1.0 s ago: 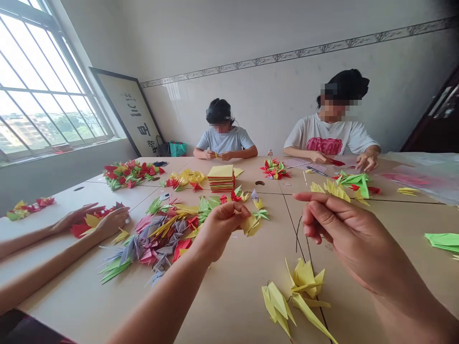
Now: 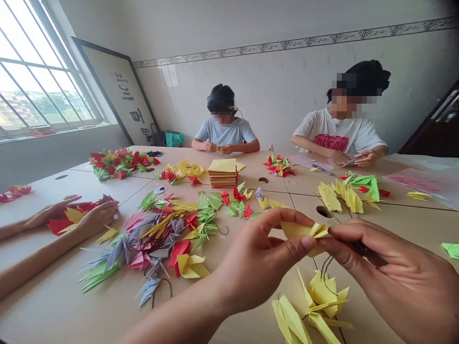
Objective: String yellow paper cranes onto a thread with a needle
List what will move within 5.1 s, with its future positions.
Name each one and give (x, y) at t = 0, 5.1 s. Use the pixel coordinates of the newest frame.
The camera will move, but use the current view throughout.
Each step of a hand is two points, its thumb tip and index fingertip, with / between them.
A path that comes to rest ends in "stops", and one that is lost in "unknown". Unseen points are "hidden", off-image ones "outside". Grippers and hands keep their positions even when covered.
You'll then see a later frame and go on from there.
yellow paper crane: (308, 234) (321, 249)
left hand: (318, 238)/(315, 228) (317, 274)/(369, 280)

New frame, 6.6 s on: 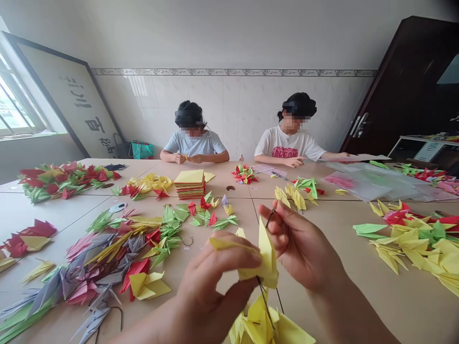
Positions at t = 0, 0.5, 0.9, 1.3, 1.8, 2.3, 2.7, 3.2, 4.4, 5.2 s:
yellow paper crane: (258, 260) (232, 280) (290, 317) outside hidden hidden hidden hidden hidden hidden
yellow paper crane: (148, 285) (148, 285) (148, 285) (155, 279) (162, 267) (224, 232) (224, 233) (231, 231) (217, 226) (226, 234)
string of yellow paper cranes on dark thread: (264, 327) (235, 322) (251, 320) (249, 313) stops
thin wire needle: (272, 213) (319, 198) (303, 185) (275, 209) (264, 225) hidden hidden hidden hidden hidden
left hand: (248, 277)/(264, 267) (219, 298)/(239, 292) (150, 309)/(156, 298) (141, 296)/(148, 298) (158, 269)/(154, 280) (227, 222)/(225, 209) (229, 227)/(231, 229) (227, 242)/(223, 203) (212, 233)/(221, 214) (221, 242)/(234, 226)
right hand: (273, 200)/(278, 205) (322, 180)/(334, 183) (301, 207)/(294, 194) (272, 235)/(266, 227) (245, 240)/(238, 224) (235, 252)/(236, 251) (230, 238)/(233, 250) (234, 238)/(252, 259) unknown

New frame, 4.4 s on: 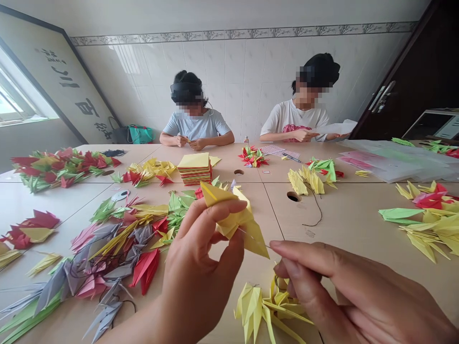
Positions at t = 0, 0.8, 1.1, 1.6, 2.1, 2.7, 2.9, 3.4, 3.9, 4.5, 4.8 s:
yellow paper crane: (238, 222) (252, 232) (251, 230) (254, 233) (257, 234) (268, 232) (296, 277) (296, 267) (292, 262) (291, 268) (283, 268)
string of yellow paper cranes on dark thread: (269, 308) (269, 308) (269, 308) (269, 308) (269, 308) (269, 308) (269, 308) (269, 308) (281, 316) (276, 316) (271, 312)
thin wire needle: hidden hidden (279, 271) (270, 253) (265, 252) (268, 231) (270, 224) (283, 218) (284, 216) (283, 207) (308, 197)
left hand: (232, 230)/(245, 207) (244, 242)/(265, 224) (244, 245)/(266, 223) (252, 251)/(277, 232) (250, 257)/(283, 232) (253, 263)/(294, 254) (271, 294)/(324, 307) (285, 301)/(329, 281) (281, 292)/(299, 267) (280, 294)/(306, 287) (277, 293)/(289, 270)

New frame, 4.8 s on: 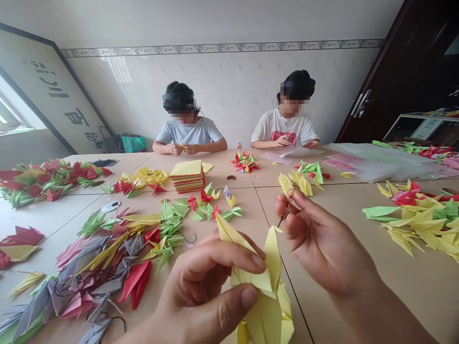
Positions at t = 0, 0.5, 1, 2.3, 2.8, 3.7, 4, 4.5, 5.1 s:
yellow paper crane: (258, 268) (244, 248) (201, 274) (258, 292) (271, 258) (273, 259) (269, 267) (264, 256) (264, 256)
string of yellow paper cranes on dark thread: (264, 317) (243, 334) (225, 336) outside (217, 296) (219, 283) (229, 283) (236, 289) (238, 292)
thin wire needle: (290, 201) (377, 179) hidden (274, 263) (298, 233) (305, 229) (350, 276) stops
left hand: (256, 292)/(261, 269) (244, 266)/(256, 248) (200, 285)/(214, 267) (248, 343)/(236, 247) (197, 288)/(213, 267) (192, 286)/(200, 243) (206, 292)/(217, 259) (216, 293)/(225, 288) (221, 286)/(215, 295)
right hand: (291, 194)/(293, 192) (389, 163)/(407, 164) (358, 228)/(358, 233) (277, 281)/(278, 290) (290, 238)/(294, 246) (290, 239)/(291, 235) (259, 273)/(253, 250) (257, 292)/(246, 279) (250, 308)/(235, 312)

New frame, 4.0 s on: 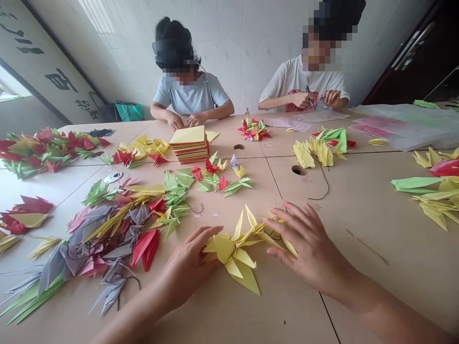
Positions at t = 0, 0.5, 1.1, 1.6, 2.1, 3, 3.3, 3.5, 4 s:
yellow paper crane: (281, 239) (271, 226) stops
string of yellow paper cranes on dark thread: (237, 251) (244, 258) (247, 262) (240, 243) (240, 245) (238, 250) (239, 250) (239, 252) (239, 254)
left hand: (214, 259)/(224, 230) (224, 261)/(233, 257) (230, 257)/(223, 264) (216, 241)/(213, 252) (227, 261)/(218, 271) (234, 272)/(226, 270) (233, 269)/(227, 274) (236, 286)/(235, 296) (238, 287)/(232, 302)
right hand: (270, 244)/(264, 222) (269, 264)/(257, 251) (262, 279)/(246, 282) (265, 257)/(258, 244) (218, 276)/(218, 273) (232, 269)/(241, 288) (233, 265)/(242, 283) (233, 272)/(241, 285) (232, 286)/(242, 287)

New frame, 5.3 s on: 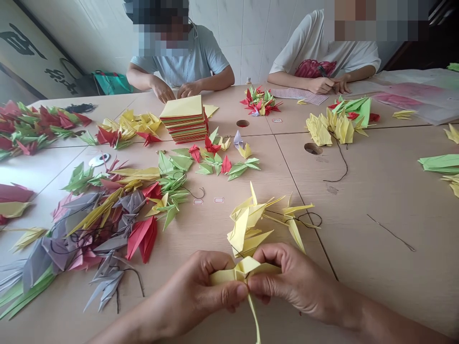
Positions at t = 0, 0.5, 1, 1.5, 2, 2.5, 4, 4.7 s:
string of yellow paper cranes on dark thread: (247, 247) (245, 252) (231, 255) (237, 252) (239, 257) (241, 260) (243, 267) (238, 274)
left hand: (252, 295)/(246, 299) (240, 259)/(228, 235) (231, 245)/(226, 242) (228, 244)/(222, 236) (225, 250)/(234, 238) (244, 261)/(233, 259) (245, 278)/(235, 280) (237, 246)/(236, 244)
right hand: (244, 292)/(251, 286) (238, 294)/(240, 294) (259, 252)/(263, 266) (246, 249)/(244, 242) (246, 255)/(240, 261) (245, 257)/(247, 268) (243, 273)/(231, 269) (243, 291)/(243, 308)

